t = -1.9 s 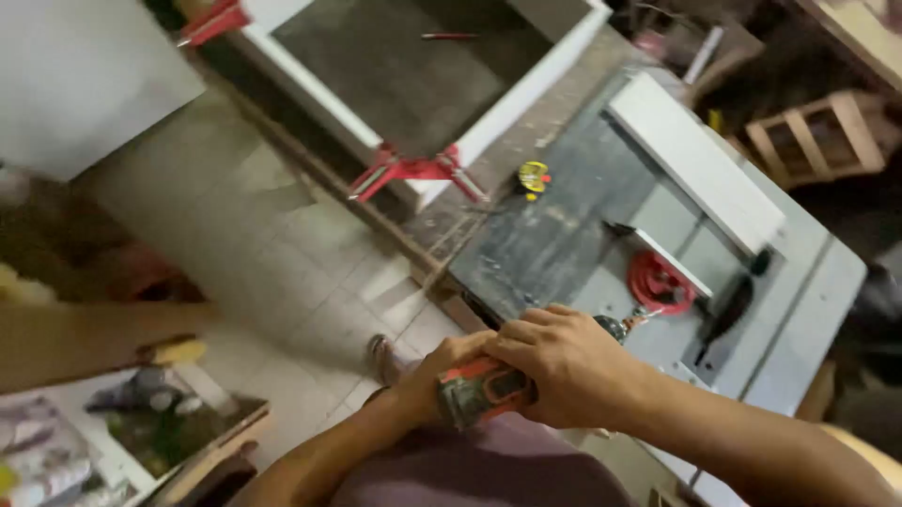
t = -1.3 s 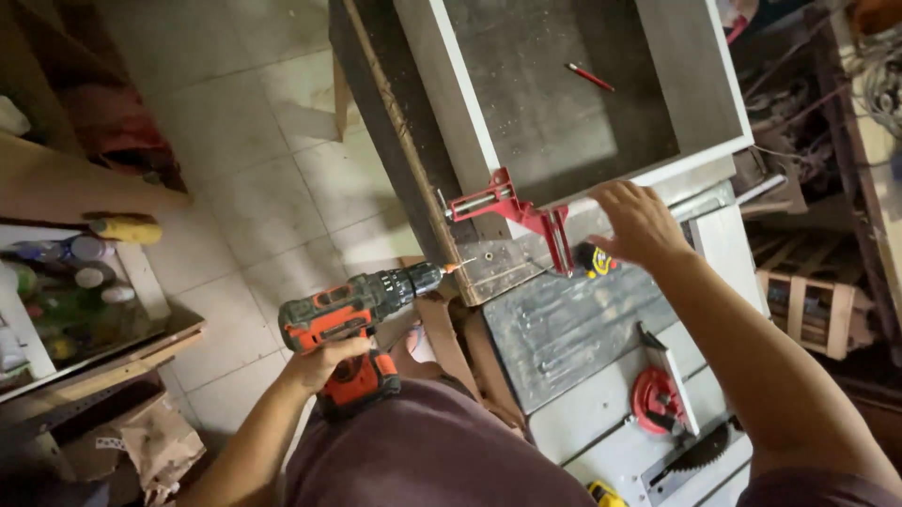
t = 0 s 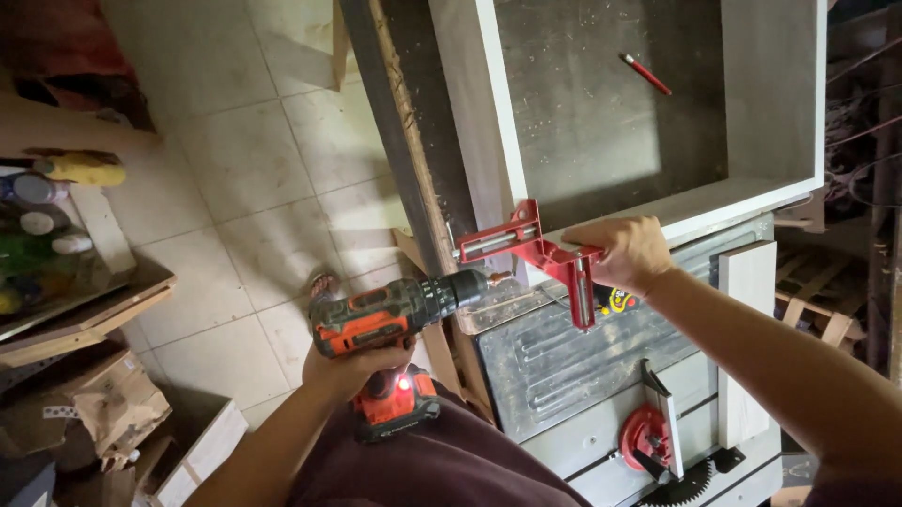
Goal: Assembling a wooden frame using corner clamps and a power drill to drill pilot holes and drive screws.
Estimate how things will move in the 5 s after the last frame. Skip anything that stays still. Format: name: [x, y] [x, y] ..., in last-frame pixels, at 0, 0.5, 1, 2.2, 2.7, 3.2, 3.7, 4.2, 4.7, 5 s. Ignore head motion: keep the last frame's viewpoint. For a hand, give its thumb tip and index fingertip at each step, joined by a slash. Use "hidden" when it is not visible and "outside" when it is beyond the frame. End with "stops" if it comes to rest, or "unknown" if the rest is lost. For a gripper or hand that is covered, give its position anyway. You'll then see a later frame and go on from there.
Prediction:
orange and black cordless drill: [381, 327] [383, 325] [387, 325] [351, 317] [367, 312] [374, 308] [384, 308] [388, 305] [374, 305] [347, 308]
left hand: [421, 357]/[405, 365] [426, 355]/[411, 366] [420, 349]/[414, 355] [393, 335]/[380, 345] [389, 337]/[400, 327] [386, 338]/[395, 328] [399, 338]/[403, 336] [402, 338]/[416, 332] [389, 335]/[398, 326] [363, 338]/[379, 326]
right hand: [567, 255]/[561, 243] [567, 256]/[565, 247] [569, 245]/[566, 235] [568, 256]/[564, 244] [572, 253]/[580, 247] [584, 237]/[583, 257] [572, 241]/[590, 260] [582, 241]/[592, 263] [568, 247]/[578, 257] [568, 249]/[582, 256]

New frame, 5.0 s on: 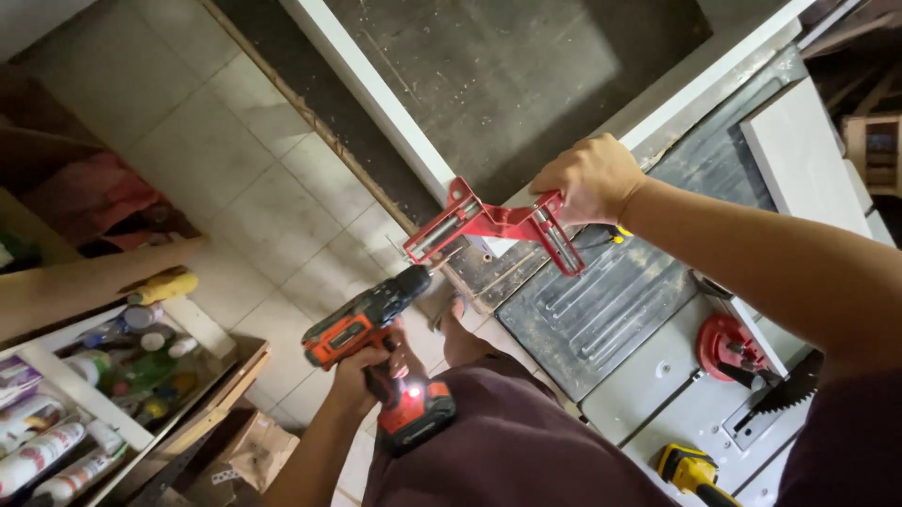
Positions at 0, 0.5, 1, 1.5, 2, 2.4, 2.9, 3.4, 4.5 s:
orange and black cordless drill: [364, 332] [226, 353] [1, 178] outside [38, 12] [80, 28] [63, 1] outside [17, 14]
left hand: [387, 353]/[399, 338] [256, 366]/[277, 337] [68, 196]/[59, 200] [30, 31]/[16, 52] [80, 28]/[68, 42] [109, 31]/[100, 35] outside outside outside
right hand: [537, 198]/[555, 200] [529, 202]/[539, 188] [479, 66]/[467, 9] outside outside outside outside outside outside

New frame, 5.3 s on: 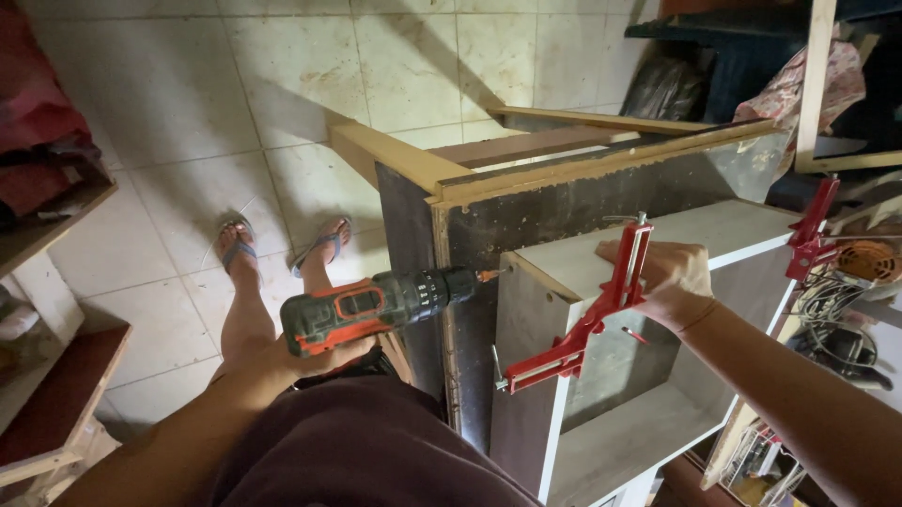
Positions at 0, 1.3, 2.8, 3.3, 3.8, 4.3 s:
orange and black cordless drill: [364, 313] [378, 320] [378, 319] [263, 350] outside outside
left hand: [301, 219]/[313, 209] [396, 343]/[408, 325] [390, 358]/[383, 352] [331, 373]/[327, 385] [74, 77]/[139, 76] outside
right hand: [595, 287]/[603, 258] [591, 298]/[597, 269] [593, 292]/[602, 266] [603, 270]/[628, 284] [596, 280]/[603, 268] [602, 271]/[604, 271]

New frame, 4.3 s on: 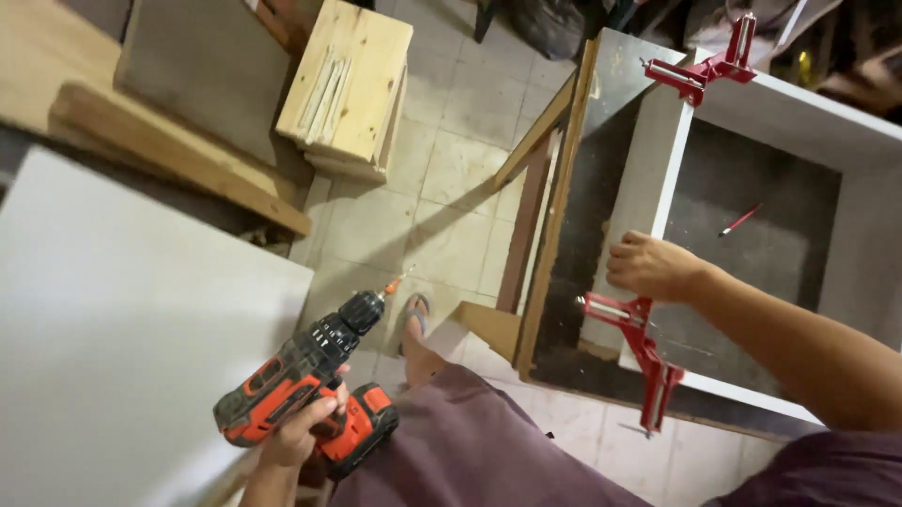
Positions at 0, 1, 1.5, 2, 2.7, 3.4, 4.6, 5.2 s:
orange and black cordless drill: [296, 389] outside outside outside outside outside outside outside
left hand: [331, 396]/[346, 370] outside outside outside outside outside outside outside
right hand: [622, 280]/[620, 283] [628, 153]/[687, 112] [645, 137]/[655, 142] [627, 152]/[642, 152] [626, 152]/[640, 144] [626, 145]/[640, 139] [634, 144]/[644, 137] [645, 140]/[650, 131]

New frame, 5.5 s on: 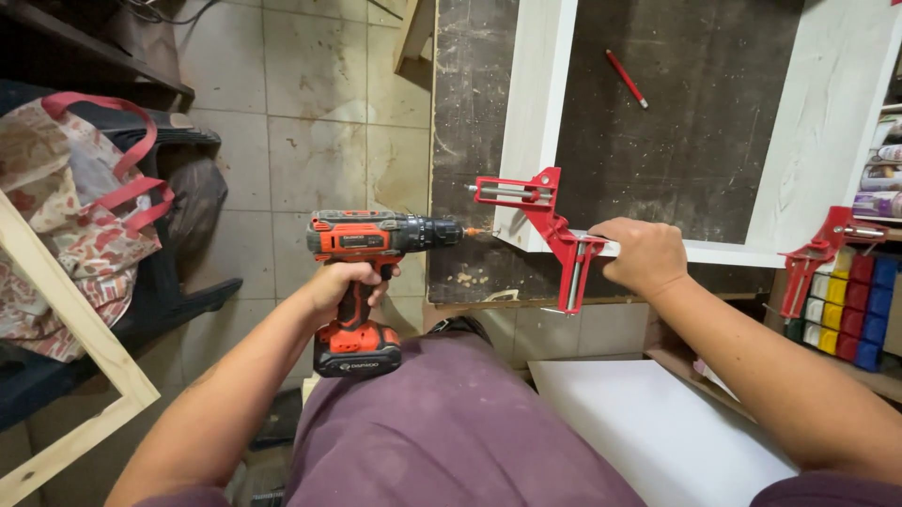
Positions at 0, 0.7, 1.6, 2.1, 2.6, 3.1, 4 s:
orange and black cordless drill: [366, 253] [372, 251] [377, 246] [381, 246] [384, 246] [384, 244] [215, 195]
left hand: [382, 278]/[384, 275] [383, 278]/[386, 277] [388, 275]/[395, 271] [395, 273]/[400, 271] [398, 272]/[402, 273] [396, 271]/[401, 272] [236, 224]/[264, 219]
right hand: [613, 248]/[594, 237] [600, 246]/[596, 237] [596, 241]/[599, 244] [596, 241]/[601, 244] [595, 242]/[603, 245] [594, 239]/[602, 243] [610, 255]/[597, 236]

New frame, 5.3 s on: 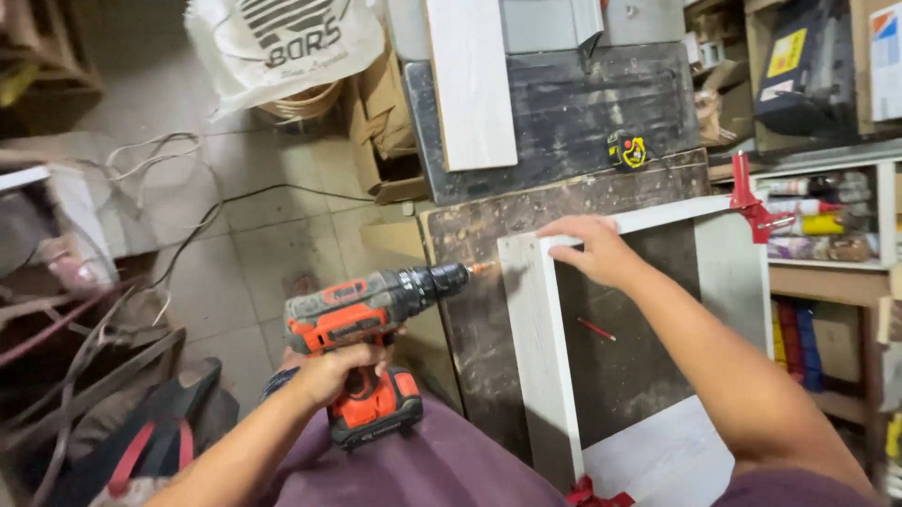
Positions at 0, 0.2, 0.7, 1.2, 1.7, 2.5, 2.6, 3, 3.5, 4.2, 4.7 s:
orange and black cordless drill: [361, 318] [385, 290] [400, 318] [402, 319] [415, 312] [415, 315] [415, 316] [417, 325] [424, 312] stops
left hand: [394, 349]/[391, 364] [400, 323]/[390, 336] [405, 341]/[421, 327] [411, 340]/[423, 335] [427, 331]/[437, 322] [425, 336]/[437, 324] [426, 334]/[438, 323] [428, 357]/[445, 359] [437, 328]/[448, 325] [440, 316]/[446, 319] [446, 325]/[449, 321]

